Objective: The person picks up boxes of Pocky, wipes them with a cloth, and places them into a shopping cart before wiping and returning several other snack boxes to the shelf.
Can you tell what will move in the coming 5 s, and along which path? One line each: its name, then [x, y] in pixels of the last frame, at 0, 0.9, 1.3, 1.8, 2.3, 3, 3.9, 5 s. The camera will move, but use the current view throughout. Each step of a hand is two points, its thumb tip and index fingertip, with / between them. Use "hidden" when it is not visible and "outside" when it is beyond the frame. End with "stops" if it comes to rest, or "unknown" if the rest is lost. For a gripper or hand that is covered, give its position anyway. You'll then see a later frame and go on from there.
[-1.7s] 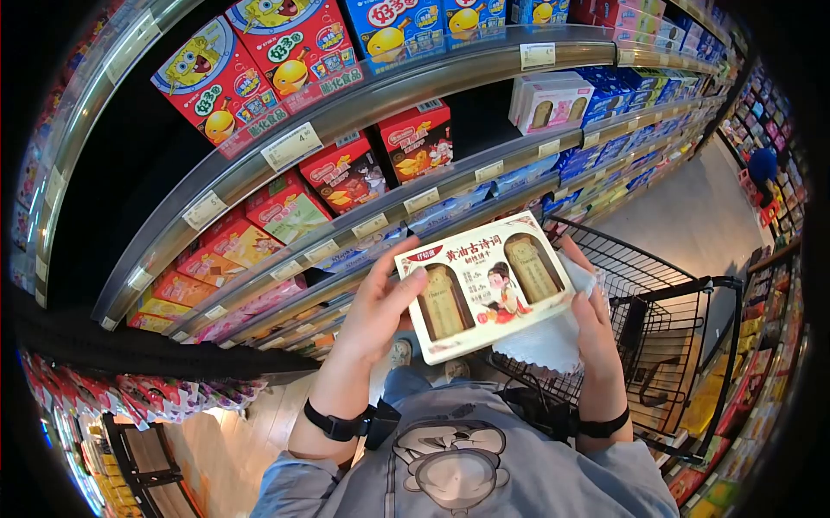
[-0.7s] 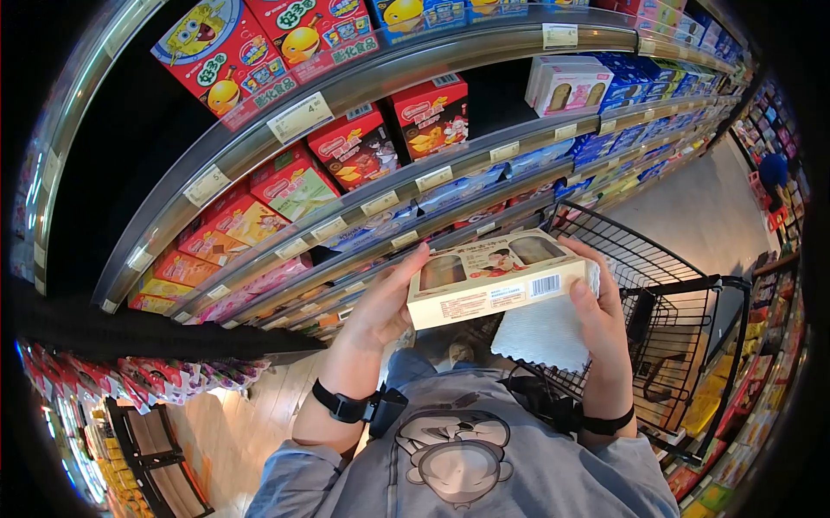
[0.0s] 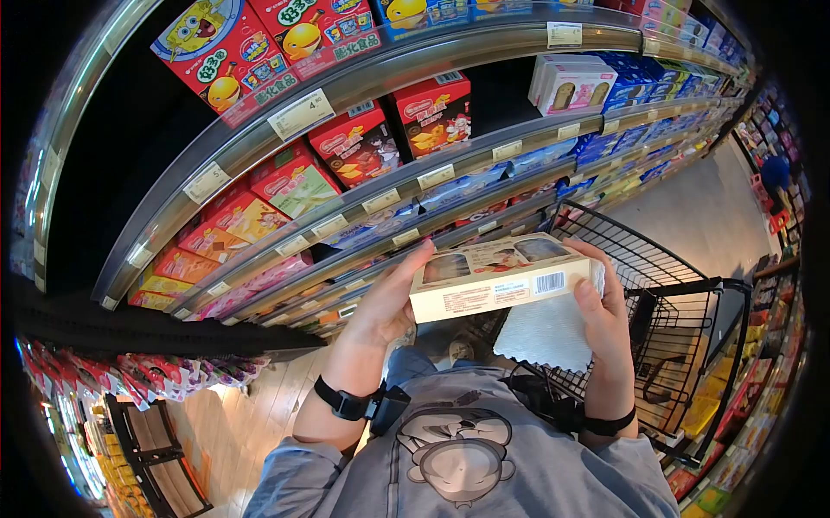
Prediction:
cream butter biscuit box: [499, 276] [504, 258] [504, 259] [518, 281] [519, 282] [523, 279] [504, 246] [420, 259]
white cleaning cloth: [549, 332] [565, 323] [563, 326] [558, 229] [557, 226] [566, 229] [564, 317] [529, 320]
left hand: [423, 242]/[439, 256] [441, 268]/[428, 212] [442, 279]/[427, 208] [450, 297]/[454, 263] [459, 293]/[457, 266] [458, 292]/[464, 260] [433, 255]/[421, 213] [438, 268]/[496, 313]
right hand: [580, 282]/[570, 245] [592, 277]/[587, 233] [585, 291]/[583, 244] [559, 296]/[572, 257] [555, 293]/[570, 257] [563, 289]/[576, 259] [568, 309]/[581, 243] [498, 295]/[486, 274]

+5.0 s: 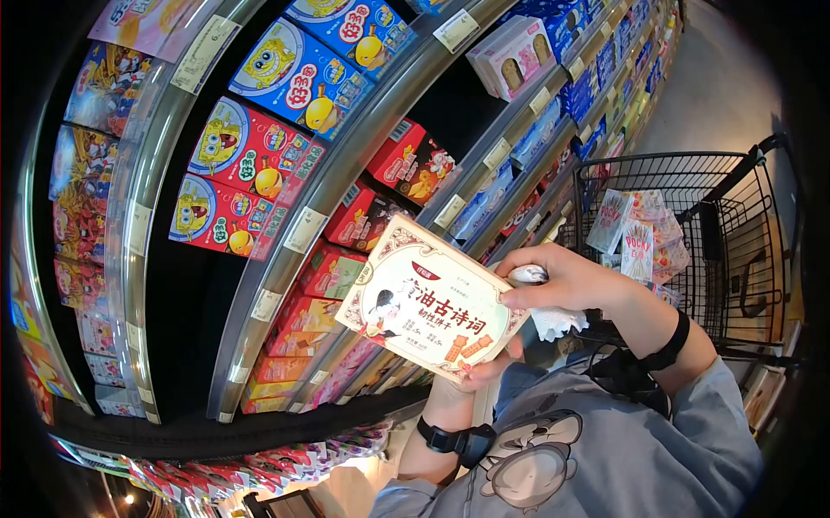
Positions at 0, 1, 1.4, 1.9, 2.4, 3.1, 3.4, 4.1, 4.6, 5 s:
cream butter biscuit box: [432, 302] [493, 307] [475, 350] [458, 281] [457, 264] [537, 101] [555, 110] [475, 224] [479, 227] [486, 179]
white cleaning cloth: [549, 312] [597, 289] [546, 299] [526, 208] [524, 198] [584, 76] [603, 89] [614, 304] [657, 278] [709, 249]
black wire shopping cart: [674, 246] [674, 246] [674, 246] [674, 246] [674, 246] [674, 246] [674, 246] [671, 238] [706, 234] [736, 218]
left hand: [458, 299]/[514, 319] [419, 330]/[429, 308] [453, 317]/[475, 311] [409, 325]/[423, 282] [444, 302]/[429, 268] [515, 150]/[491, 127] [531, 155]/[511, 134] [445, 274]/[425, 253] [450, 280]/[429, 259] [462, 232]/[440, 213]
right hand: [506, 303]/[496, 288] [551, 286]/[542, 274] [530, 320]/[482, 254] [504, 267]/[480, 246] [498, 252]/[481, 235] [591, 88]/[567, 56] [608, 100]/[585, 68] [581, 280]/[590, 247] [635, 252]/[639, 225] [703, 212]/[703, 205]

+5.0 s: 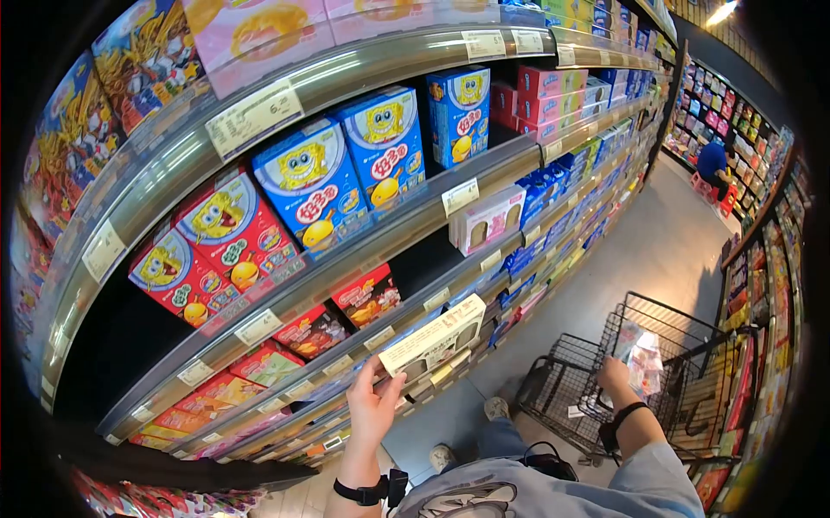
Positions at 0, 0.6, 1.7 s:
cream butter biscuit box: [433, 338] [453, 269] [437, 254]
white cleaning cloth: [603, 401] [652, 375] [504, 272]
black wire shopping cart: [634, 379] [655, 358] [637, 299]
left hand: [401, 376]/[386, 353] [427, 301]/[412, 287] [432, 305]/[422, 296]
right hand: [604, 373]/[606, 366] [638, 348]/[640, 347] [460, 245]/[456, 231]

